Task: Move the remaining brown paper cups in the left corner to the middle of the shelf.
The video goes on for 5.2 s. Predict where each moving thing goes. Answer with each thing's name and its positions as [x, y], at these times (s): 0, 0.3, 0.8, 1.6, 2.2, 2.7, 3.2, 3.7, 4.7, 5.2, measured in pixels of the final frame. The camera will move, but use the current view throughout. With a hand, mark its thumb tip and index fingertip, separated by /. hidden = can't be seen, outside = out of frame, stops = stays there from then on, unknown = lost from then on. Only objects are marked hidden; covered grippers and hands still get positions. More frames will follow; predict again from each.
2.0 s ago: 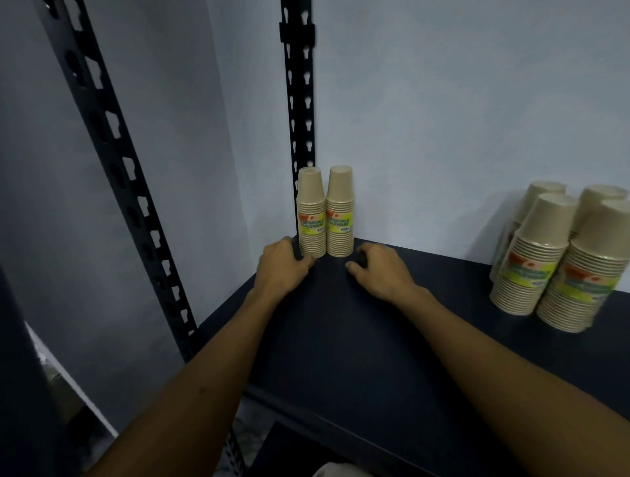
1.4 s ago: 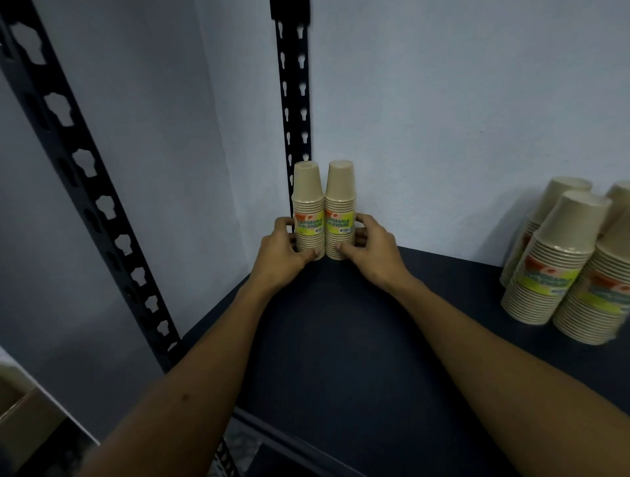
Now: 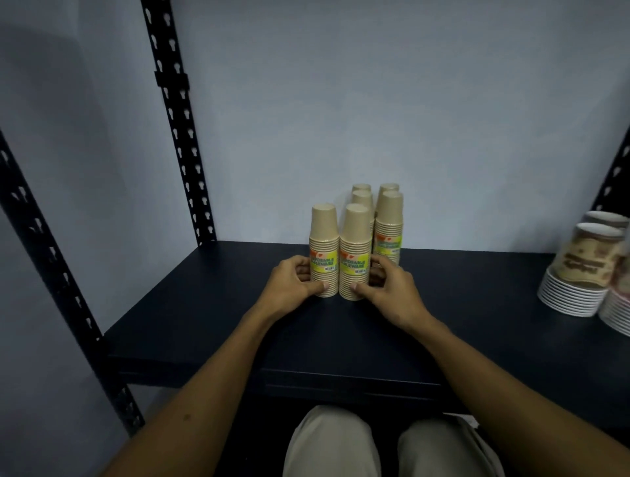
stack of brown paper cups: [324, 252] [353, 250] [363, 248] stops
stack of brown paper cups: [355, 253] [385, 253] [394, 250] stops
left hand: [328, 287]/[318, 263] [356, 286]/[344, 261] [369, 282]/[355, 259] [370, 277]/[351, 252] [380, 277]/[363, 250] [374, 281]/[359, 252] [369, 282]/[362, 258] [367, 281]/[359, 253] [347, 251]/[333, 234] [359, 210]/[354, 197]
right hand: [351, 285]/[360, 255] [380, 286]/[388, 257] [390, 282]/[397, 256] [388, 281]/[398, 256] [390, 271]/[396, 243] [390, 278]/[393, 251] [389, 283]/[393, 252] [389, 281]/[391, 257] [422, 244]/[422, 242] [409, 209]/[407, 197]

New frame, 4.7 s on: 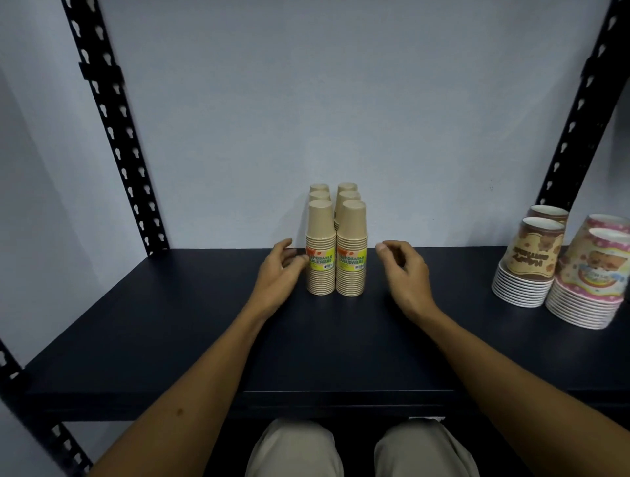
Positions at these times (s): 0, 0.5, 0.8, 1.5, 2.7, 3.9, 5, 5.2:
stack of brown paper cups: [321, 248] [321, 248] [322, 248] [319, 252] [318, 278] stops
stack of brown paper cups: [351, 249] [351, 249] [349, 249] [349, 253] [354, 278] stops
left hand: [306, 255]/[292, 237] [315, 212]/[311, 198] [319, 210]/[322, 207] [317, 213]/[322, 213] [311, 236]/[312, 223] [281, 252]/[284, 253] [318, 318]/[303, 295] [318, 318]/[304, 294]
right hand: [380, 244]/[381, 242] [365, 209]/[365, 197] [357, 209]/[345, 204] [354, 211]/[341, 207] [363, 232]/[343, 228] [387, 250]/[377, 246] [358, 312]/[361, 286] [356, 320]/[360, 288]

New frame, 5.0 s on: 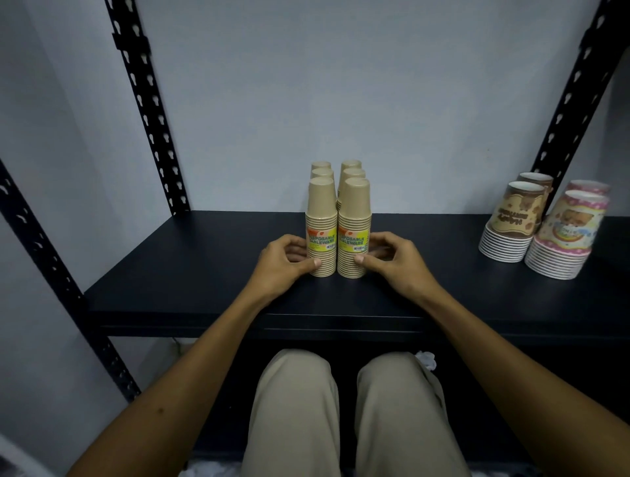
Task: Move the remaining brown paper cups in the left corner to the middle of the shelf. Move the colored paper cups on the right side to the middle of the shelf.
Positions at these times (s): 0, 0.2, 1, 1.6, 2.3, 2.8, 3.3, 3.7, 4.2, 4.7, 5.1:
stack of brown birthday-print cups: [513, 222] [513, 222] [513, 222] [513, 222] [513, 222] [510, 222] [461, 216] [410, 210] [400, 208] [395, 204] [394, 204]
stack of pink bear-print cups: [568, 235] [568, 235] [568, 235] [568, 235] [567, 235] [563, 235] [505, 224] [446, 214] [435, 210] stops
left hand: [322, 262]/[310, 244] [322, 262]/[311, 244] [312, 265]/[309, 272] [466, 295]/[453, 288] [510, 245]/[475, 217] [507, 250]/[496, 227] [464, 245]/[449, 225] [415, 238]/[397, 219] [400, 234]/[384, 217] [396, 231]/[380, 216] [396, 235]/[364, 212]
right hand: [356, 257]/[360, 237] [354, 264]/[359, 239] [386, 270]/[388, 256] [497, 303]/[499, 285] [549, 262]/[581, 239] [540, 258]/[580, 241] [493, 249]/[516, 230] [441, 238]/[455, 217] [429, 234]/[441, 213] [423, 233]/[438, 211] [420, 235]/[439, 213]

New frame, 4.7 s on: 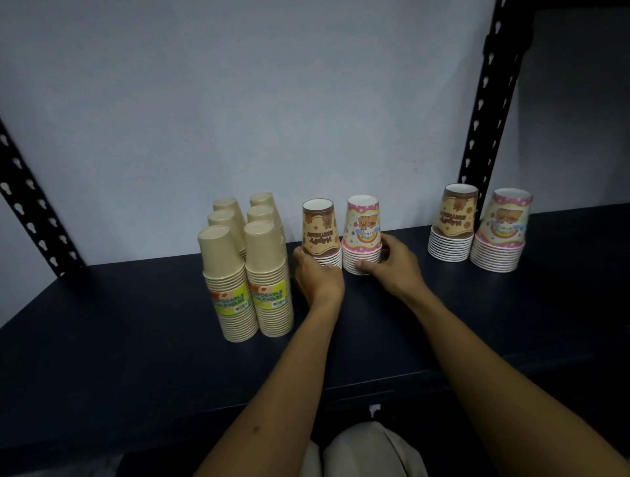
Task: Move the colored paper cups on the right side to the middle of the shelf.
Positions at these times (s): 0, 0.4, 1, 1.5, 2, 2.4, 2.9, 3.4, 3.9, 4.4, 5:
left hand: [326, 266]/[307, 249] [327, 270]/[290, 247] [326, 265]/[297, 249] [327, 265]/[298, 250] [327, 266]/[298, 249] [328, 267]/[298, 250] [328, 275]/[287, 252] [340, 300]/[328, 288] [386, 307]/[381, 305] [428, 289]/[420, 286] [448, 255]/[420, 238]
right hand: [356, 264]/[371, 235] [354, 267]/[372, 238] [354, 270]/[370, 240] [357, 269]/[371, 239] [357, 270]/[371, 239] [359, 270]/[371, 239] [361, 271]/[376, 241] [384, 293]/[382, 294] [437, 315]/[442, 302] [495, 300]/[517, 299] [485, 266]/[524, 262]

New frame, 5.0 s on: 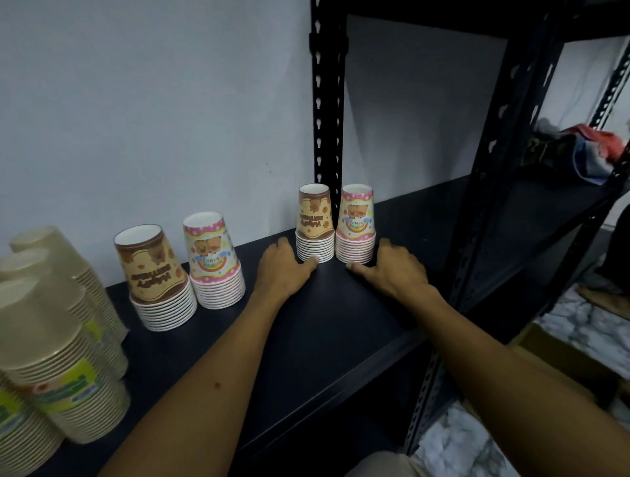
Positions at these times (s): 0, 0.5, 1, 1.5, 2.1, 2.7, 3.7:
stack of brown birthday-print cups: [315, 223] [314, 221] [315, 228] [309, 248] [246, 291] [179, 309] [163, 312]
stack of pink bear-print cups: [355, 223] [353, 222] [357, 225] [356, 245] [303, 272] [242, 290] [228, 290]
left hand: [315, 258]/[287, 245] [323, 249]/[307, 225] [329, 257]/[306, 231] [323, 280]/[295, 249] [272, 325]/[234, 292] [203, 337]/[157, 327] [186, 350]/[135, 335]
right hand: [348, 262]/[379, 250] [340, 247]/[362, 222] [343, 252]/[363, 226] [343, 276]/[364, 243] [290, 312]/[309, 271] [233, 333]/[245, 282] [231, 333]/[242, 279]

